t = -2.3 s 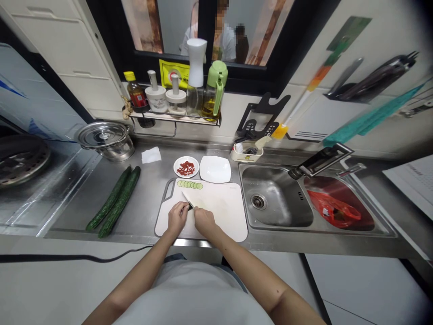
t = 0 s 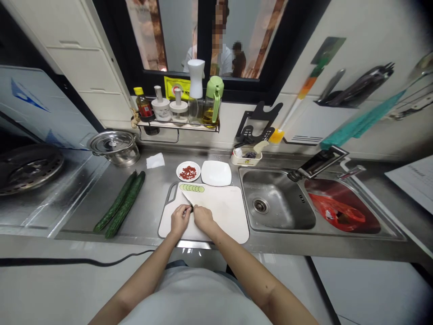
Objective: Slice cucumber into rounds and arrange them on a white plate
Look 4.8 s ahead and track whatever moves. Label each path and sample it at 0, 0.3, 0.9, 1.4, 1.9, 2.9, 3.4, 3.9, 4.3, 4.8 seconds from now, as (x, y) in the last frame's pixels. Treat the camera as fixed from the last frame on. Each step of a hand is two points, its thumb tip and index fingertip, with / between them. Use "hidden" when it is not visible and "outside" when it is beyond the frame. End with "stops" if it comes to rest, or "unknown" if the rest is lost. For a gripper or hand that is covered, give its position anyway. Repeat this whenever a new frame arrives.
kitchen knife with black handle: (190, 202) (193, 206) (198, 213) (202, 217) (205, 218) (213, 212) (216, 216) stops
round cucumber slice: hidden hidden hidden hidden hidden (207, 206) (207, 203) (205, 190) stops
left hand: (189, 208)/(191, 209) (189, 208)/(191, 208) (189, 208)/(191, 209) (190, 208)/(192, 208) (190, 208)/(192, 209) (197, 201)/(198, 197) (205, 202)/(204, 202) (203, 189)/(203, 190) (202, 187)/(202, 188) (201, 186)/(201, 186)
right hand: (198, 211)/(195, 211) (201, 217)/(198, 215) (211, 227)/(206, 225) (215, 234)/(210, 230) (217, 233)/(213, 230) (222, 215)/(216, 206) (226, 220)/(220, 211) (230, 223)/(224, 214) stops

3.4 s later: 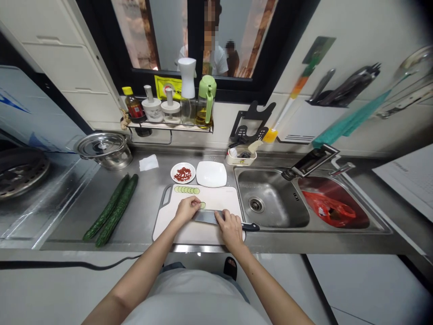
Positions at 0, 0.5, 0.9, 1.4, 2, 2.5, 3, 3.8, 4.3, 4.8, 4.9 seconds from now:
kitchen knife with black handle: (212, 218) (213, 218) (213, 216) (212, 217) (219, 206) stops
dark green cucumber end piece: hidden (186, 214) (186, 214) (186, 214) (187, 212) (165, 198) (157, 198) stops
round cucumber slice: (202, 205) (200, 191) (200, 191) (199, 191) (199, 191) (199, 191) (199, 191) (199, 191) (200, 191) (193, 206) (193, 208)
left hand: (200, 204)/(200, 204) (198, 190)/(198, 191) (197, 188)/(197, 190) (196, 187)/(196, 187) (189, 216)/(190, 205) (169, 200)/(161, 190) (160, 199)/(154, 190) (195, 194)/(195, 189) (198, 191)/(199, 190) (193, 202)/(196, 202) (194, 204)/(197, 204)
right hand: (222, 221)/(216, 212) (226, 225)/(220, 215) (226, 223)/(220, 214) (225, 224)/(219, 215) (225, 217)/(223, 219) stops

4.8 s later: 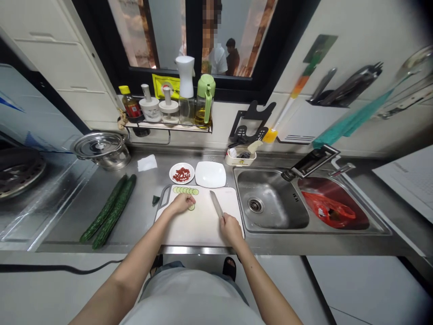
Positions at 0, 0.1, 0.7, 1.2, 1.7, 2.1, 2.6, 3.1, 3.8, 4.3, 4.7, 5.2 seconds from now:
kitchen knife with black handle: (217, 206) (217, 206) (217, 206) (207, 220) (205, 220) (209, 221) (206, 220) (204, 221) stops
left hand: (191, 203)/(194, 203) (192, 205)/(195, 205) (190, 207)/(192, 205) (188, 210)/(188, 207) (188, 210)/(191, 206) (190, 211)/(192, 209) (188, 207)/(188, 211) (186, 208)/(183, 209) stops
right hand: (223, 217)/(222, 220) (223, 217)/(222, 220) (223, 217)/(222, 219) (219, 231)/(216, 229) (218, 234)/(214, 231) (221, 234)/(218, 232) (218, 232)/(215, 230) (216, 234)/(212, 231) (214, 236)/(210, 233) (212, 232)/(208, 229) stops

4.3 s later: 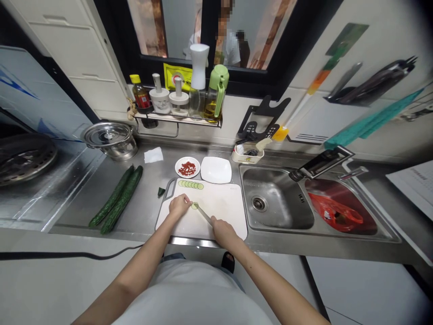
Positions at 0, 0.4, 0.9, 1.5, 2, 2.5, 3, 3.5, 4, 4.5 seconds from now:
kitchen knife with black handle: (205, 215) (204, 214) (205, 215) (205, 215) (204, 212) (206, 214) (209, 217) (223, 207) stops
round cucumber slice: (195, 206) (195, 205) (195, 205) (195, 206) (195, 206) (195, 205) (195, 205) (196, 205) (186, 193) (181, 191)
left hand: (191, 202)/(187, 202) (191, 202)/(187, 202) (191, 202)/(187, 202) (191, 202)/(187, 202) (191, 202)/(187, 202) (192, 202)/(188, 203) (191, 201)/(189, 203) (194, 204)/(194, 204) (186, 192)/(183, 193) (178, 191)/(177, 191)
right hand: (216, 227)/(212, 224) (215, 226)/(211, 222) (215, 227)/(212, 223) (216, 228)/(212, 223) (217, 224)/(212, 220) (219, 226)/(213, 223) (221, 230)/(218, 226) (230, 218)/(229, 218) stops

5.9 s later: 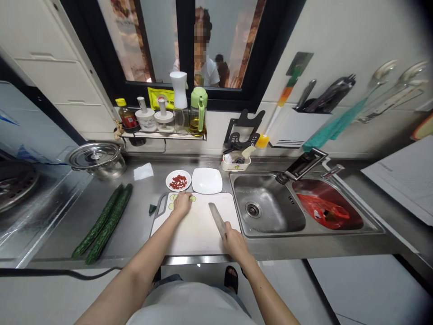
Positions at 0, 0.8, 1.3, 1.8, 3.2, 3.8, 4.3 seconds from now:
kitchen knife with black handle: (218, 219) (214, 220) (211, 223) (205, 229) (202, 226) stops
round cucumber slice: (194, 199) (189, 214) stops
left hand: (189, 199)/(191, 197) (186, 213)/(187, 210) (184, 214)/(184, 212) stops
right hand: (227, 234)/(224, 228) (225, 237)/(223, 220) (222, 235)/(223, 237) (218, 242)/(218, 243) (218, 240)/(214, 238) stops

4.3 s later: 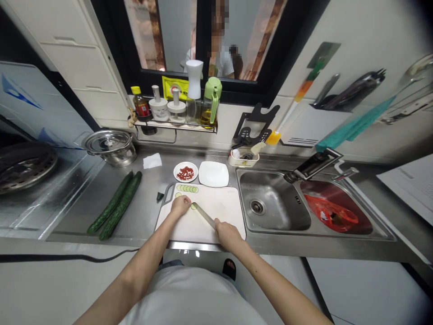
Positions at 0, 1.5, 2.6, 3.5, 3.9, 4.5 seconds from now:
kitchen knife with black handle: (206, 216) (208, 218) (215, 210) (218, 208) stops
round cucumber slice: (194, 207) (194, 206) (195, 206) (179, 196) (178, 196) hidden
left hand: (189, 203)/(189, 203) (189, 203)/(190, 203) (192, 206)/(191, 203) (176, 196)/(175, 195) (174, 197)/(176, 197) (192, 190)/(193, 187)
right hand: (220, 228)/(216, 226) (223, 235)/(218, 230) (225, 230)/(223, 222) (226, 222)/(228, 227) stops

